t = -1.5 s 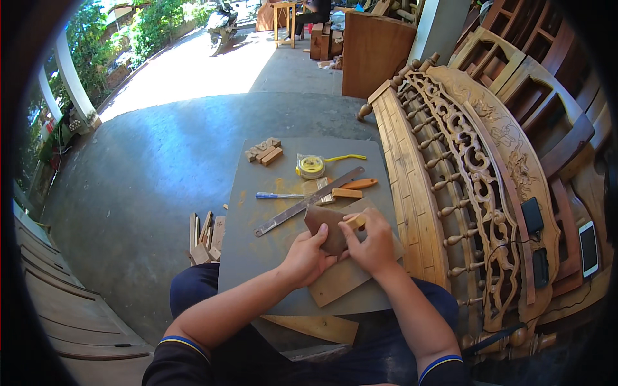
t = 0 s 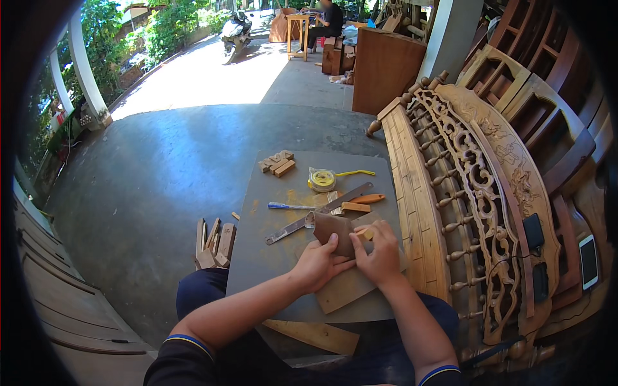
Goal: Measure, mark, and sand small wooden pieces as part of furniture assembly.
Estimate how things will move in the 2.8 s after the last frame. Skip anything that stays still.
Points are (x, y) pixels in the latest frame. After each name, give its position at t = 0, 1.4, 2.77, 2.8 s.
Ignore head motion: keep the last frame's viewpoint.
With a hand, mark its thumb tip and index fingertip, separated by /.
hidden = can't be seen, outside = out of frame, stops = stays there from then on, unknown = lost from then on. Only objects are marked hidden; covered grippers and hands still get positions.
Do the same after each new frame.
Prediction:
small wooden block: (365, 234) (346, 252) stops
right hand: (353, 237)/(358, 232) (332, 255)/(336, 249) (340, 252)/(344, 247) (334, 257)/(337, 252)

